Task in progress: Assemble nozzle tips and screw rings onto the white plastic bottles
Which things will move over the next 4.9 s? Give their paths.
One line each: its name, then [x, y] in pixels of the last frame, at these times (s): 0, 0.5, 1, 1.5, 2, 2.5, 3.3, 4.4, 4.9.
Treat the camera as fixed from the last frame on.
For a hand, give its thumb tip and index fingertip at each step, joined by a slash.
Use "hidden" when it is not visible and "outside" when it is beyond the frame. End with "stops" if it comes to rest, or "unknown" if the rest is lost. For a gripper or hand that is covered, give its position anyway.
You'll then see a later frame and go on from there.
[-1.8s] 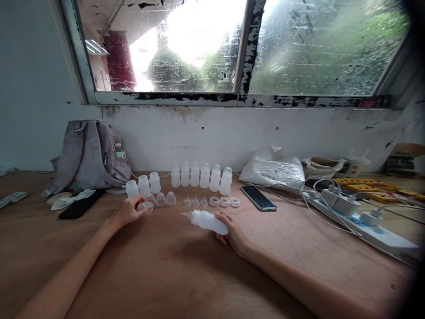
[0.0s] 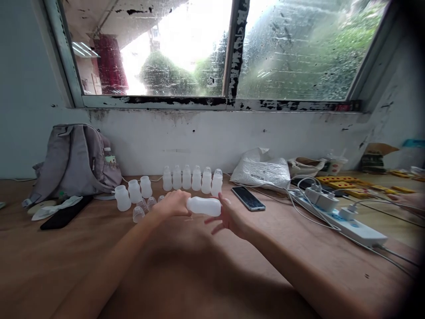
white plastic bottle: [206, 206] [205, 211] [212, 199] [207, 203] [208, 201] [205, 207] [166, 178] [157, 185] [157, 184]
white screw ring: hidden hidden [194, 206] [191, 218] [191, 223] stops
left hand: [192, 215]/[190, 210] [194, 220]/[191, 208] [196, 204]/[189, 205] [200, 229]/[192, 214] [195, 189]/[193, 197] [196, 193]/[196, 195] [167, 165]/[163, 167] [161, 176]/[159, 177] [194, 222]/[194, 216]
right hand: [217, 199]/[206, 202] [214, 208]/[208, 206] [218, 208]/[218, 194] [214, 208]/[213, 199] [212, 211]/[213, 198] [213, 205]/[203, 208] [205, 218]/[206, 205] [192, 231]/[191, 214] [192, 228]/[193, 220]

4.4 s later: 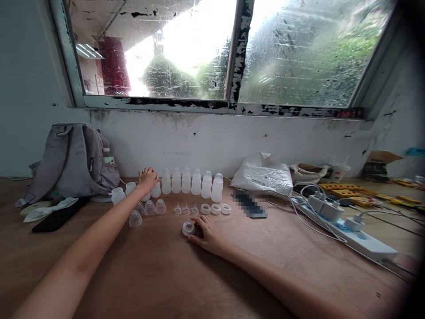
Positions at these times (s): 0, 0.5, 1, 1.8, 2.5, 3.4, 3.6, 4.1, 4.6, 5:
white screw ring: [189, 229] [190, 229] [190, 231] [191, 231] [206, 219] stops
clear nozzle tip: [189, 226] [189, 227] [187, 230] [185, 229] [178, 219] stops
white plastic bottle: [166, 184] [166, 184] [166, 184] [166, 184] [166, 184] [166, 184] [166, 184] [166, 184] [168, 183] [195, 216]
clear dome cap: [166, 172] [166, 172] [166, 172] [166, 172] [166, 172] [166, 172] [166, 172] [166, 172] [165, 169] [169, 218]
white screw ring: [166, 176] [166, 176] [166, 176] [166, 176] [166, 176] [166, 176] [166, 176] [169, 188] [173, 202] [178, 218]
left hand: [159, 179]/[157, 180] [193, 230]/[192, 222] [188, 230]/[191, 225] [184, 230]/[189, 225] [176, 222]/[176, 212] [177, 219]/[176, 216] [178, 220]/[176, 218] [169, 184]/[170, 176] [169, 169]/[167, 166] [170, 221]/[166, 215]
right hand: [190, 239]/[190, 220] [191, 236]/[191, 227] [192, 238]/[191, 228] [193, 238]/[191, 226] [204, 220]/[212, 219] [203, 220]/[212, 222] [204, 220]/[212, 221] [205, 220]/[212, 215] [207, 216]/[212, 209] [205, 210]/[198, 212]

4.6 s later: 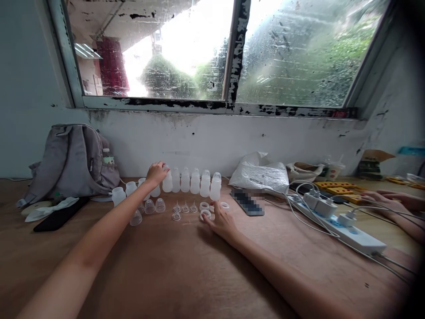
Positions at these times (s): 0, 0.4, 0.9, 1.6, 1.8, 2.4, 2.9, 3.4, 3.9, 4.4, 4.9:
white plastic bottle: [167, 183] [194, 213] [197, 234] [201, 234] [218, 211] [208, 217] [196, 227] [188, 238] [188, 233] [189, 230] [195, 223]
clear dome cap: [165, 168] [169, 216] [174, 245] [168, 246] [162, 231] [147, 216] stops
white screw ring: [173, 201] [177, 215] [179, 243] [178, 243] [199, 210] [191, 221] [178, 230] [169, 239] [168, 233] [159, 233] [158, 244]
clear nozzle tip: hidden hidden hidden [171, 245] [191, 209] [185, 222] [171, 231] hidden hidden hidden [157, 239]
left hand: [168, 168]/[166, 166] [169, 219]/[166, 213] [180, 254]/[180, 234] [171, 229]/[173, 250] [163, 224]/[162, 231] [148, 218]/[149, 207] [168, 244]/[171, 223] [169, 248]/[174, 233] [162, 224]/[169, 228] [160, 225]/[159, 244] [162, 228]/[155, 235]
right hand: [205, 214]/[210, 207] [203, 208]/[197, 210] [197, 224]/[201, 230] [203, 231]/[203, 225] [222, 208]/[221, 205] [209, 215]/[210, 211] [199, 227]/[199, 221] [192, 240]/[193, 232] [191, 244]/[194, 226] [195, 239]/[197, 221] [200, 230]/[201, 216]

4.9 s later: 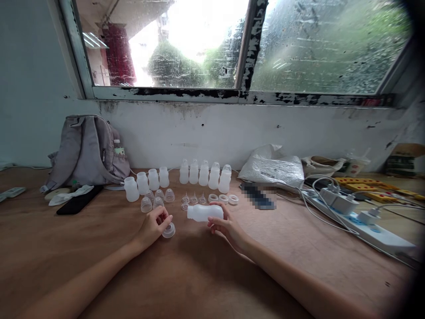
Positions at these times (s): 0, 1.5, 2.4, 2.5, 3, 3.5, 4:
white plastic bottle: [206, 213] [181, 175] [174, 178] stops
white screw ring: [169, 230] [186, 226] stops
clear nozzle tip: [168, 226] [186, 222] stops
left hand: [173, 216]/[166, 222] [183, 167]/[180, 168] [178, 170]/[177, 171] [178, 170]/[177, 170] [186, 221]/[189, 210] [181, 230]/[184, 220] [181, 229]/[184, 223]
right hand: [211, 219]/[211, 206] [217, 205]/[210, 207] [212, 210]/[206, 216] [211, 211]/[205, 217] [195, 221]/[193, 222] [185, 223]/[186, 221] [192, 220]/[187, 219]

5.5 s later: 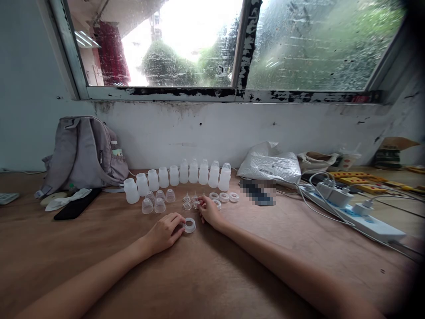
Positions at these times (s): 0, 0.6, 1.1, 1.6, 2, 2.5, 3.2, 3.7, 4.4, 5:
white screw ring: [189, 226] [189, 226] [189, 226] [190, 225] [217, 220] [226, 205] stops
white plastic bottle: [184, 174] [184, 174] [184, 174] [184, 174] [184, 174] [184, 174] [184, 175] [205, 175] [210, 226] [224, 208]
clear dome cap: [184, 162] [184, 162] [184, 162] [184, 162] [184, 162] [184, 162] [183, 161] [187, 165] [185, 231] [170, 203]
white screw ring with nozzle tip: [184, 167] [184, 167] [184, 167] [184, 167] [184, 167] [184, 167] [185, 166] [193, 167] [192, 228] [207, 207]
left hand: [183, 228]/[186, 226] [182, 228]/[186, 226] [182, 228]/[186, 226] [181, 226]/[186, 226] [180, 227]/[187, 225] [180, 226]/[186, 223] [187, 162]/[185, 157] [190, 168]/[189, 157] [193, 241]/[191, 223] [174, 210]/[172, 200]
right hand: [198, 205]/[196, 201] [198, 205]/[196, 201] [197, 203]/[196, 202] [194, 214]/[191, 215] [220, 226]/[214, 224] [229, 208]/[225, 206] [230, 206]/[225, 203] [227, 204]/[223, 196] [217, 216]/[212, 219] [231, 199]/[226, 203]

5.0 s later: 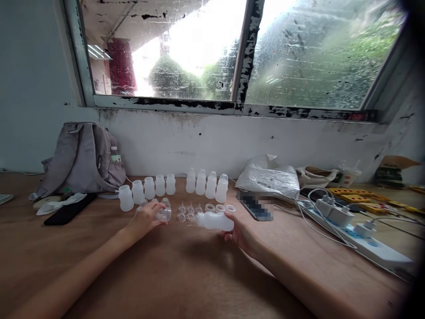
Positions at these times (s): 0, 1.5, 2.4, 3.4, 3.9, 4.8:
white plastic bottle: [218, 222] [212, 223] [213, 230] [223, 211] [217, 216] [182, 185]
white screw ring with nozzle tip: [201, 220] [195, 223] [195, 229] stops
left hand: [167, 221]/[166, 210] [193, 232]/[194, 228] [195, 239]/[195, 231] [206, 242]/[198, 226] [208, 200]/[203, 203] [185, 179]/[183, 179]
right hand: [226, 213]/[220, 216] [224, 221]/[215, 211] [221, 224]/[214, 223] [231, 208]/[221, 214] [228, 210]/[214, 216] [217, 224]/[212, 224]

